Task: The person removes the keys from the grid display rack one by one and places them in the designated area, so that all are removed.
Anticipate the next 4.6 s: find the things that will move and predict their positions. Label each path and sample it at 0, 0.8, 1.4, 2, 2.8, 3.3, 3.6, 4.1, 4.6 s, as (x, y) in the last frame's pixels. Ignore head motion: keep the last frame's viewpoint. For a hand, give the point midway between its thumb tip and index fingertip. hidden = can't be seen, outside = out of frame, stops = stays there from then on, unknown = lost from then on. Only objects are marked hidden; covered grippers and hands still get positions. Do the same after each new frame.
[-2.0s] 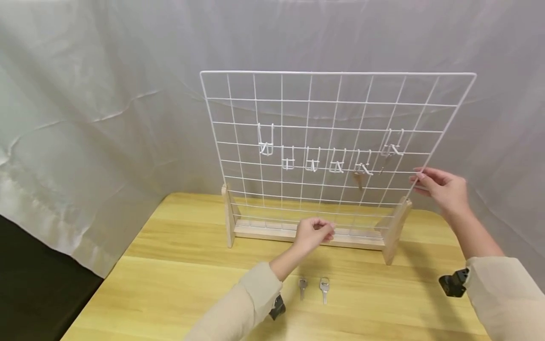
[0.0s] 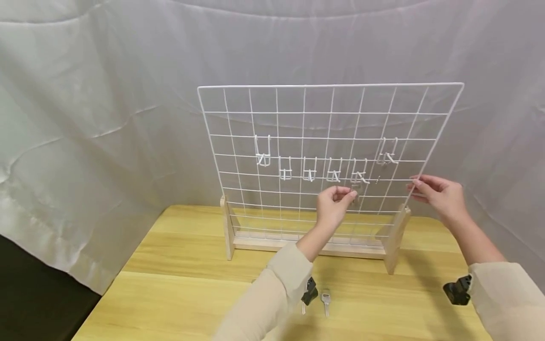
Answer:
silver key with ring: (355, 194) (367, 202) (362, 241) (353, 275) (348, 290) (353, 295) (352, 299) (352, 303) hidden
left hand: (356, 193) (366, 201) (361, 238) (353, 272) (349, 285) (353, 294) (353, 297) (352, 305) unknown

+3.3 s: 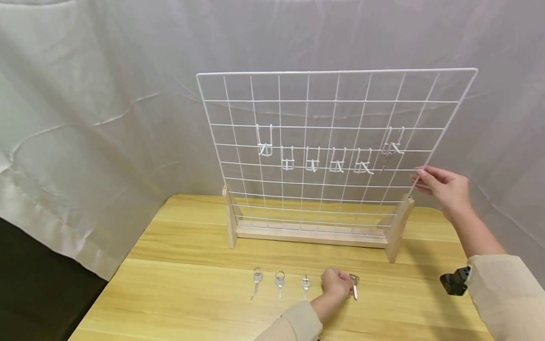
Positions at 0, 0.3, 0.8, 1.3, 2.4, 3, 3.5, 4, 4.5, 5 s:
silver key with ring: (354, 285) (353, 289) (353, 294) hidden (351, 292) (351, 300) stops

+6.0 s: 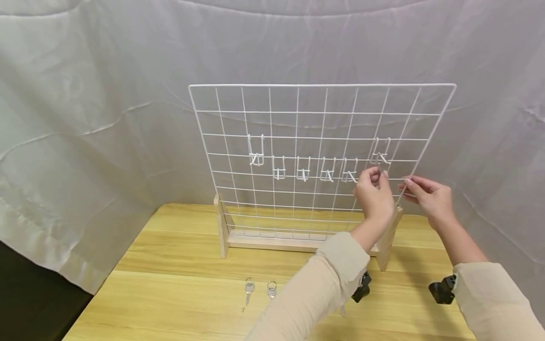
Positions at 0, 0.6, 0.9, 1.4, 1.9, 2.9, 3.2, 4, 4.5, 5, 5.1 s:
silver key with ring: (380, 170) (388, 173) (390, 176) (388, 178) (393, 187) (379, 234) (376, 248) (367, 282) (365, 296) (365, 300) (365, 300)
left hand: (384, 170) (390, 174) (392, 176) (391, 177) (395, 185) (381, 233) (378, 247) (370, 280) (366, 292) (368, 297) (367, 298)

